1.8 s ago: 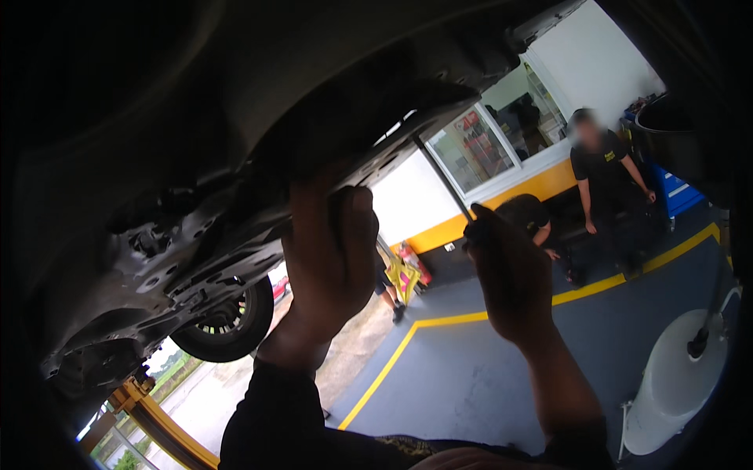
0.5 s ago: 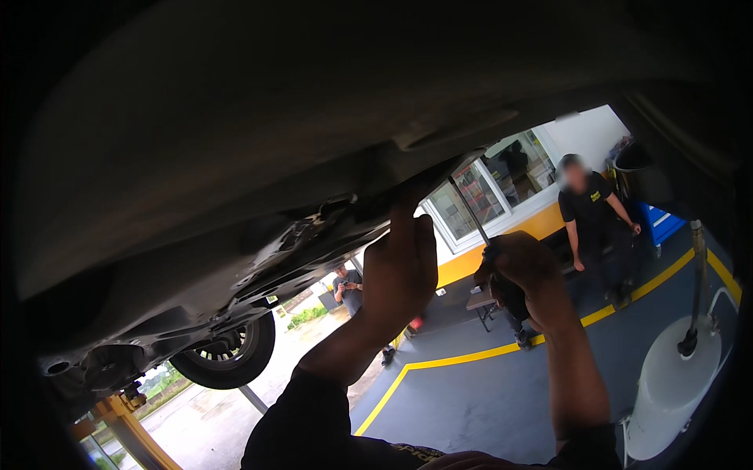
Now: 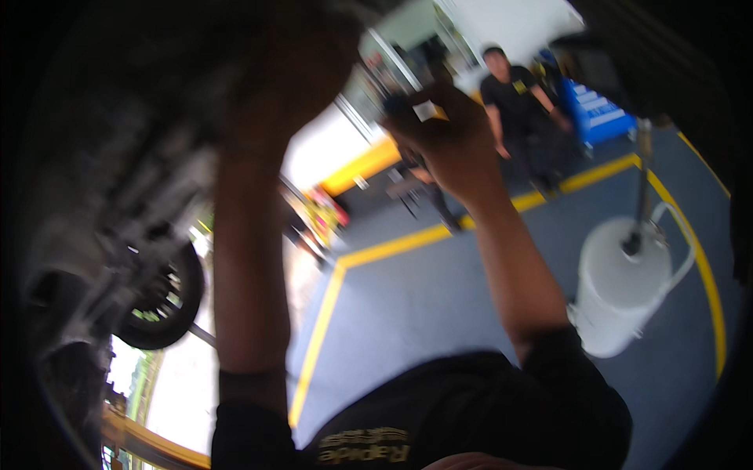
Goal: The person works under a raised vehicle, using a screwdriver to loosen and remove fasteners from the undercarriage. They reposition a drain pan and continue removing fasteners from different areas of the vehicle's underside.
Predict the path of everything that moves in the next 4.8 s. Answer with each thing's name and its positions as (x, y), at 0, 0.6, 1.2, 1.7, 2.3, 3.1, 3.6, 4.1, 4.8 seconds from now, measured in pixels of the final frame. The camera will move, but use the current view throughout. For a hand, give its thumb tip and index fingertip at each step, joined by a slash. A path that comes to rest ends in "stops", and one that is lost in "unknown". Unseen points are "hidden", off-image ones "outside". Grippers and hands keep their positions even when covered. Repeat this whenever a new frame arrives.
screwdriver with black and blue handle: (395, 103) (387, 109) (382, 110) (364, 116) (393, 77) (404, 87) (389, 109) stops
left hand: (317, 35)/(304, 15) (255, 11)/(246, 4) (289, 18)/(282, 8) (276, 22)/(272, 8) (349, 14)/outside (374, 93)/(370, 68) (341, 53)/(369, 64) (338, 56)/(364, 67) (331, 54)/(356, 55)
right hand: (386, 123)/(400, 112) (381, 119)/(391, 118) (382, 122)/(384, 125) (373, 112)/(366, 132) (389, 105)/(389, 110) (395, 125)/(379, 107) (390, 128)/(391, 106) (421, 161)/(420, 147) (424, 147)/(408, 156)

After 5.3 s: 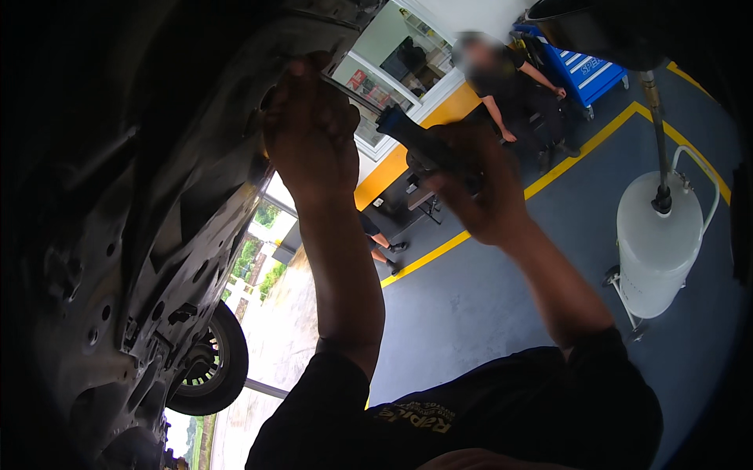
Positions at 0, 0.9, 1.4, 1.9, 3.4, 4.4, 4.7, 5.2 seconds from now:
screwdriver with black and blue handle: (393, 121) (483, 203) (507, 254) (543, 245) (480, 173) (410, 95) (407, 89) (402, 88)
handful of small black fasteners: hidden (458, 264) (464, 229) (502, 217) (433, 131) hidden hidden hidden
left hand: (286, 70)/(321, 60) (457, 243)/(466, 244) (466, 211)/(480, 213) (502, 198)/(507, 212) (427, 110)/(442, 112) (333, 52)/(361, 30) (331, 49)/(355, 35) (325, 49)/(347, 29)
right hand: (439, 155)/(432, 144) (500, 227)/(501, 215) (515, 275)/(522, 264) (547, 267)/(555, 259) (480, 198)/(487, 185) (427, 124)/(431, 105) (426, 116)/(430, 97) (420, 116)/(428, 98)

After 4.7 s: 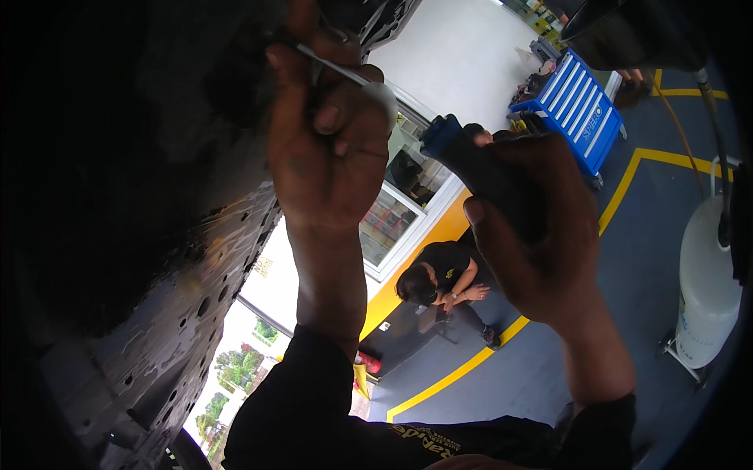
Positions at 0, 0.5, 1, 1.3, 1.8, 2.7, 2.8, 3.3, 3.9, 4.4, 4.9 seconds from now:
screwdriver with black and blue handle: (441, 136) (428, 136) (424, 142) (427, 138) (427, 136) (433, 115) (431, 123) (431, 114) (451, 89) (437, 107) (432, 110)
handful of small black fasteners: hidden hidden hidden (316, 117) (309, 126) (345, 132) (343, 135) (344, 135) hidden hidden hidden
left hand: (263, 55)/(309, 7) (257, 65)/(297, 13) (257, 58)/(291, 4) (271, 59)/(297, 11) (260, 61)/(289, 15) (296, 62)/(339, 35) (296, 64)/(338, 35) (296, 60)/(345, 23) (314, 50)/(357, 8) (308, 43)/(355, 19) (292, 50)/(338, 22)
right hand: (482, 207)/(491, 157) (471, 206)/(486, 162) (476, 214)/(485, 176) (467, 205)/(487, 164) (475, 209)/(498, 162) (488, 178)/(500, 158) (492, 175)/(494, 165) (504, 148)/(477, 155) (493, 135)/(502, 105) (491, 158)/(497, 124) (490, 172)/(499, 123)

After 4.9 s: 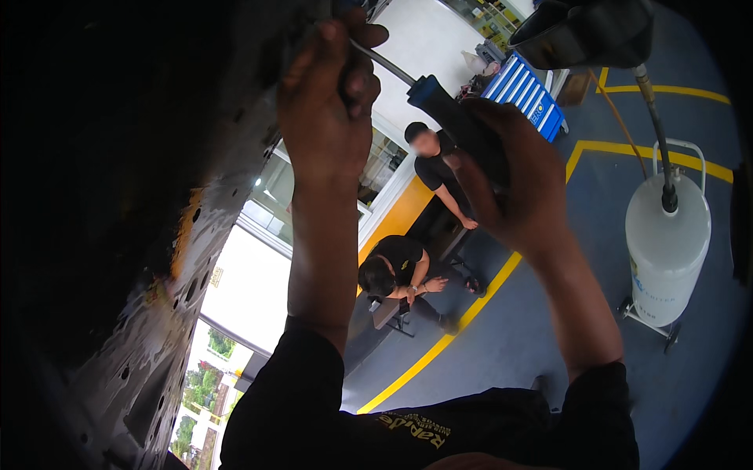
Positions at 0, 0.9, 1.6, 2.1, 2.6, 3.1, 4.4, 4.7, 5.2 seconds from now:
screwdriver with black and blue handle: (426, 93) (418, 94) (418, 94) (424, 82) (424, 88) (511, 136) (554, 314) (572, 308) (542, 320)
handful of small black fasteners: hidden hidden hidden hidden hidden (446, 224) (513, 274) (529, 307) hidden
left hand: (319, 35)/(352, 20) (297, 28)/(330, 14) (287, 28)/(325, 9) (288, 23)/(320, 8) (279, 32)/(316, 15) (438, 193)/(448, 197) (511, 263)/(520, 262) (530, 293)/(540, 293) (543, 318)/(557, 321)
right hand: (469, 137)/(471, 106) (491, 132)/(450, 132) (471, 142)/(460, 126) (468, 146)/(470, 124) (459, 138)/(461, 117) (530, 179)/(535, 154) (560, 336)/(568, 325) (561, 322)/(568, 315) (549, 330)/(553, 321)

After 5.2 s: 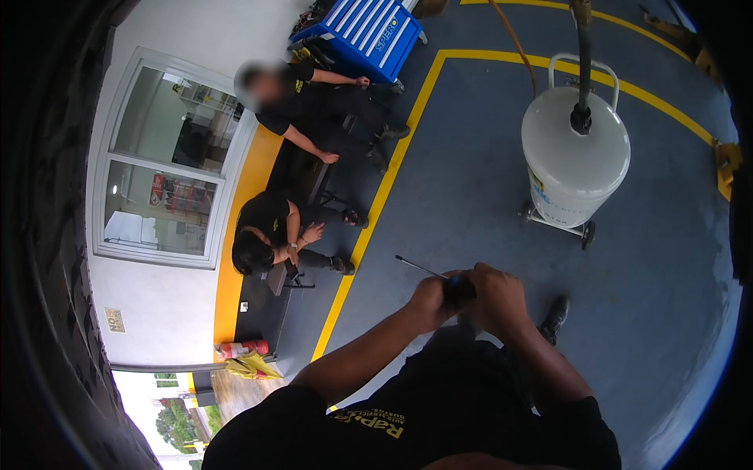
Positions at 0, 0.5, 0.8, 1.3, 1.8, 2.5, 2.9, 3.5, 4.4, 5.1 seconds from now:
screwdriver with black and blue handle: (455, 284) (462, 287) (458, 284) (463, 263) (424, 242) (413, 258) (396, 271) (189, 269) (117, 278) (112, 278)
handful of small black fasteners: hidden hidden hidden (443, 292) (406, 279) (252, 218) (251, 236) hidden hidden hidden
left hand: (453, 276)/(471, 276) (453, 280)/(471, 283) (449, 280)/(465, 282) (441, 274)/(460, 275) (392, 238)/(394, 228) (225, 172)/(248, 175) (206, 196)/(238, 190) (55, 255)/(56, 234) (39, 287)/(40, 252) (33, 276)/(34, 229)
right hand: (467, 294)/(469, 283) (473, 301)/(477, 287) (462, 302)/(471, 289) (457, 286)/(467, 275) (418, 263)/(429, 239) (431, 290)/(419, 238) (420, 296)/(394, 247) (225, 286)/(183, 230) (149, 281)/(138, 262) (161, 312)/(162, 271)

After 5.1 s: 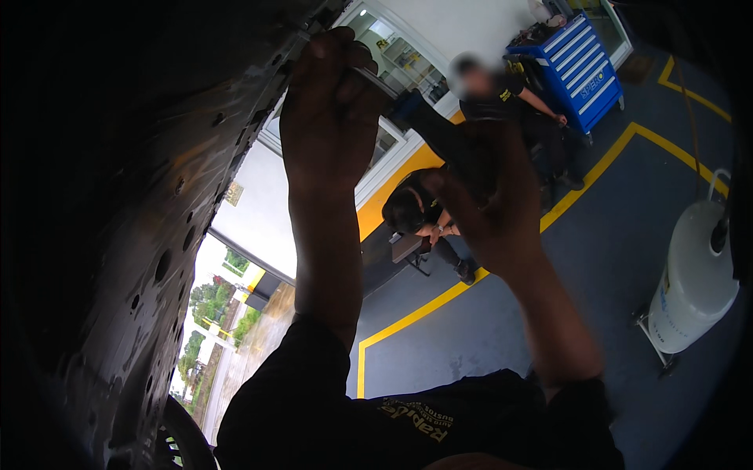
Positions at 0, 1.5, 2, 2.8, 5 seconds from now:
screwdriver with black and blue handle: (408, 107) (405, 103) (394, 111) (379, 105) (537, 164)
left hand: (294, 53)/(336, 26) (288, 48)/(328, 18) (280, 47)/(313, 19) (282, 68)/(284, 47) (533, 158)/(538, 162)
right hand: (439, 154)/(447, 134) (436, 162)/(439, 132) (422, 165)/(429, 133) (417, 152)/(437, 117) (598, 69)/(601, 72)

